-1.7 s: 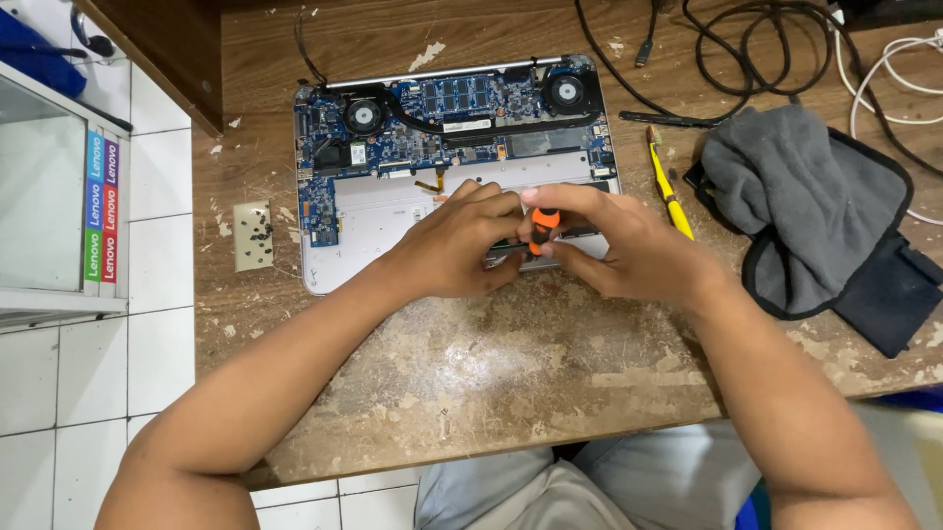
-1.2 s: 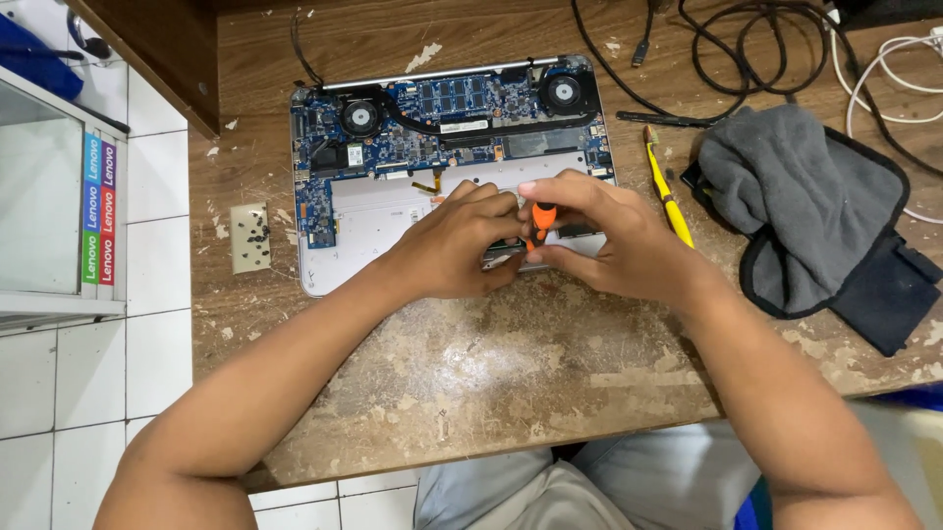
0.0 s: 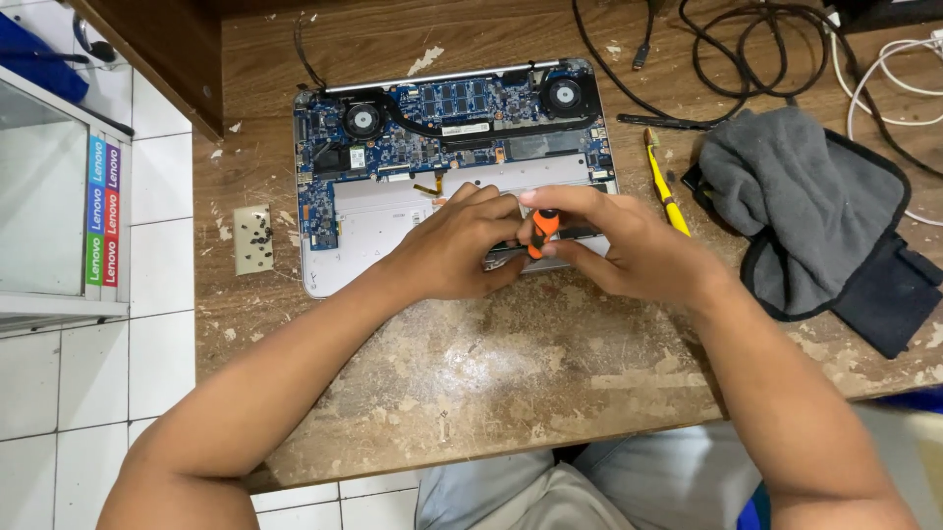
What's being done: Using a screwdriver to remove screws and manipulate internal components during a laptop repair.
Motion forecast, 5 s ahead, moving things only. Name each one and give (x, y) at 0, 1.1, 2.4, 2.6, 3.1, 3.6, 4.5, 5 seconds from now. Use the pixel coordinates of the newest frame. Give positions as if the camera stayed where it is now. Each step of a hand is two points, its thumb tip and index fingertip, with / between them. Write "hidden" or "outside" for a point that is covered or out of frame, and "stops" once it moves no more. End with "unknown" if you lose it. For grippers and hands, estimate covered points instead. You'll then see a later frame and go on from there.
orange and black screwdriver: (542, 231) (543, 220) (546, 219) (545, 230) (546, 225) stops
right hand: (544, 250)/(521, 190) (537, 244)/(527, 178) (539, 247)/(529, 181) (550, 243)/(527, 187) (547, 245)/(528, 181) (538, 257)/(527, 177) (543, 239)/(536, 168) (544, 243)/(532, 182)

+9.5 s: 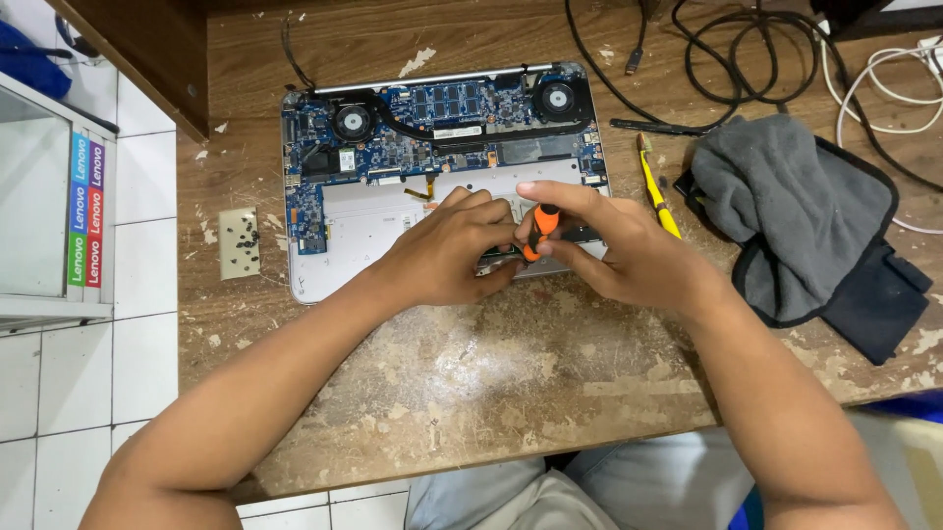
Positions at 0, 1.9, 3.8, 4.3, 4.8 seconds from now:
left hand: (512, 267)/(510, 256) (560, 460)/(596, 452) unknown

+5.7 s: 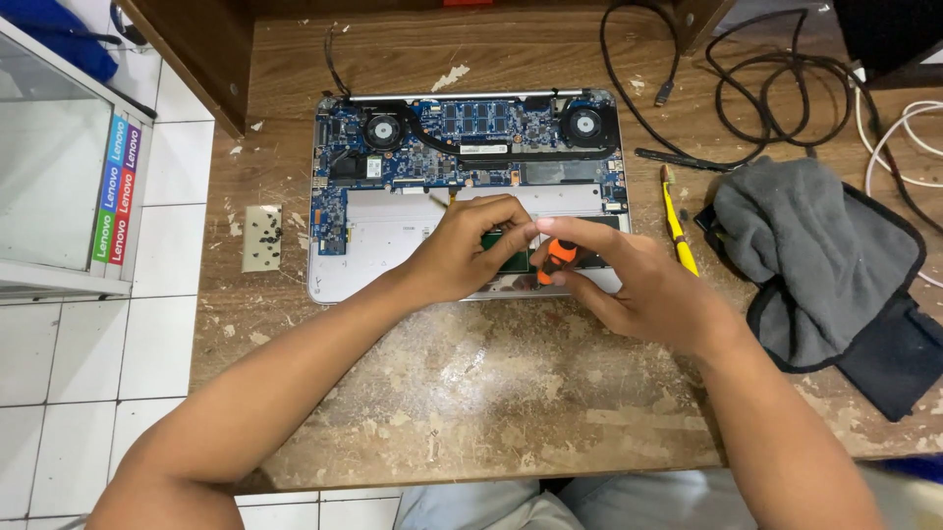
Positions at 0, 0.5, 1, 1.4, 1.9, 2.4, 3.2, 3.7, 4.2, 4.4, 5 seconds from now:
left hand: (537, 228)/(531, 247) (546, 256)/(536, 251) (523, 247)/(530, 261) (529, 380)/(536, 349) (551, 352)/(527, 354) (548, 360)/(538, 355) (544, 366)/(527, 350) (530, 366)/(510, 345) (536, 372)/(519, 350) (544, 354)/(531, 351) (526, 288)/(487, 300)
right hand: (554, 280)/(538, 219) (547, 278)/(541, 209) (553, 271)/(549, 200) (554, 270)/(550, 198) (559, 272)/(546, 208) (557, 276)/(544, 214) (555, 271)/(553, 192) (550, 283)/(544, 213) (549, 279)/(547, 204) (560, 271)/(551, 205) (561, 276)/(542, 216)

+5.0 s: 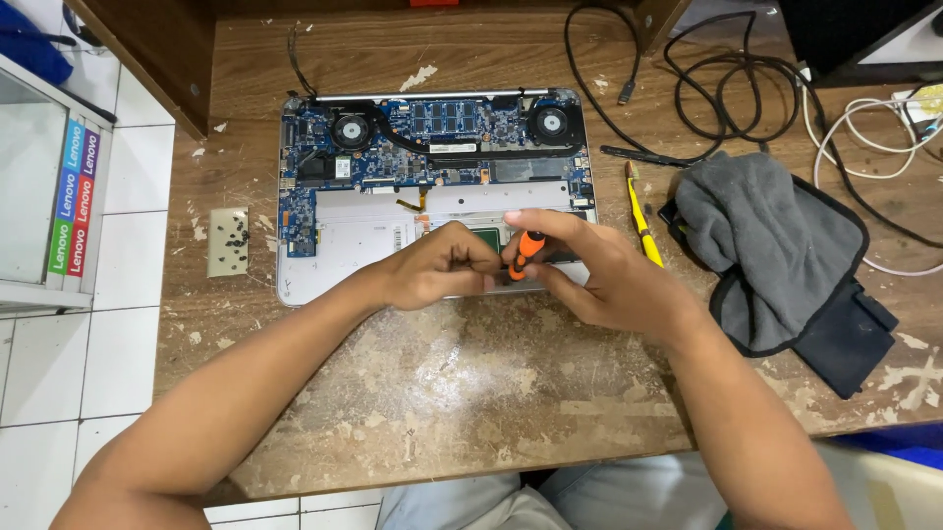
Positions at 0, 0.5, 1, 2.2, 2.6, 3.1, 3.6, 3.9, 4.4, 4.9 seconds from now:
left hand: (497, 283)/(459, 297) (484, 251)/(452, 274) (488, 255)/(469, 279) (493, 251)/(474, 275) (492, 250)/(474, 273) (494, 249)/(475, 273) (494, 251)/(476, 275) (494, 248)/(480, 274) (493, 246)/(485, 275) (504, 238)/(483, 273)

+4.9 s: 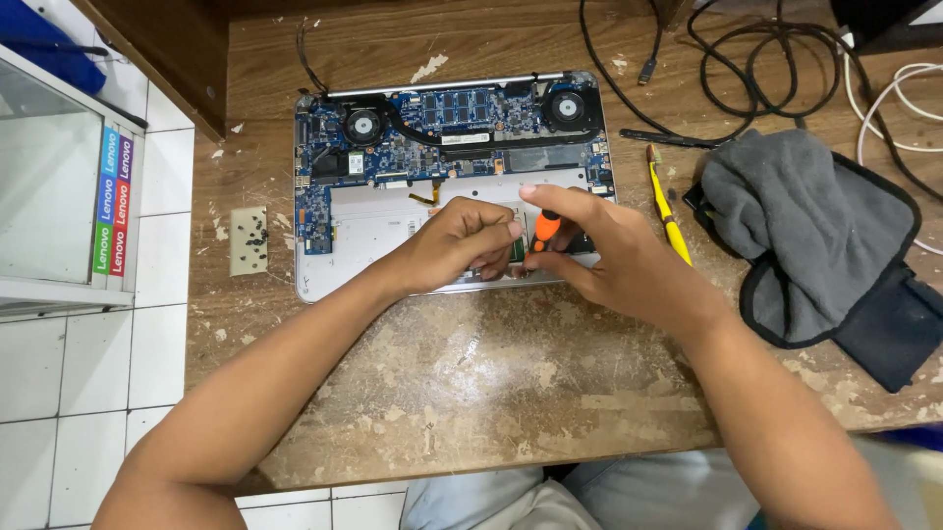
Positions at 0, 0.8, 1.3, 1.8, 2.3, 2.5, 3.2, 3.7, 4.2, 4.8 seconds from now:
left hand: (518, 229)/(497, 266) (520, 215)/(530, 231) stops
right hand: (534, 261)/(527, 185) (533, 279)/(515, 205) (525, 270)/(514, 202) (531, 263)/(523, 192) (536, 258)/(523, 191) (543, 266)/(518, 206) (538, 260)/(522, 196) (541, 263)/(514, 208) (539, 265)/(516, 206) (532, 260)/(520, 193)

